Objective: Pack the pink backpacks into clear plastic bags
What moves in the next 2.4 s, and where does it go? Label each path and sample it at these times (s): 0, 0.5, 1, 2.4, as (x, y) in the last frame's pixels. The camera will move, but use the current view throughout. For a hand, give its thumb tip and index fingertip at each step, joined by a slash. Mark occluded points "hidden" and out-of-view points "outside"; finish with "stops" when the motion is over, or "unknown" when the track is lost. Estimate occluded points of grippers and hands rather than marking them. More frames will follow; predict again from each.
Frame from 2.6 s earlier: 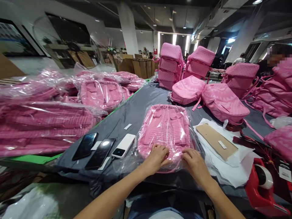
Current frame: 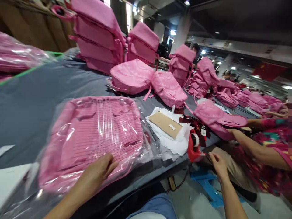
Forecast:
pink backpack in clear plastic bag: (94, 140) (94, 141) (96, 138) (104, 136)
piece of clear tape: (205, 153) (200, 149) (179, 161) hidden
left hand: (119, 161)/(108, 168) (117, 161)/(109, 168) (118, 160)/(110, 168) (119, 160)/(116, 162)
right hand: (209, 152)/(209, 155) (201, 147)/(201, 153) (182, 162)/(183, 168) (133, 172)/(120, 165)

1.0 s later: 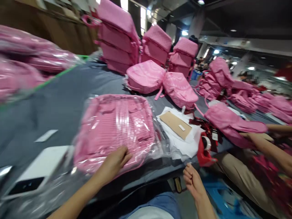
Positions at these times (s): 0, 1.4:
left hand: (133, 153)/(126, 158) (133, 152)/(131, 154)
right hand: (192, 163)/(192, 170) (145, 166)/(134, 158)

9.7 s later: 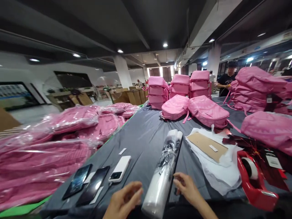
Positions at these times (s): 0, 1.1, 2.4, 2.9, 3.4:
bundle of printed clear plastic bags: (163, 170) (152, 159) (158, 178) (159, 171) (160, 163)
right hand: (174, 179)/(173, 178) (176, 190)/(176, 191) unknown

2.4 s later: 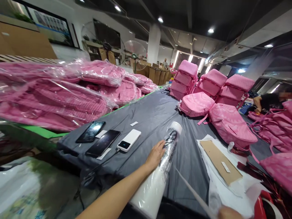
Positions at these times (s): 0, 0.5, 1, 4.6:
bundle of printed clear plastic bags: (160, 167) (165, 163) (171, 157) (163, 165)

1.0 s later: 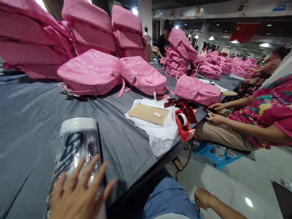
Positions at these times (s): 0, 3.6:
bundle of printed clear plastic bags: (77, 173) (86, 184)
left hand: (108, 184)/(108, 165) (108, 190)/(111, 188)

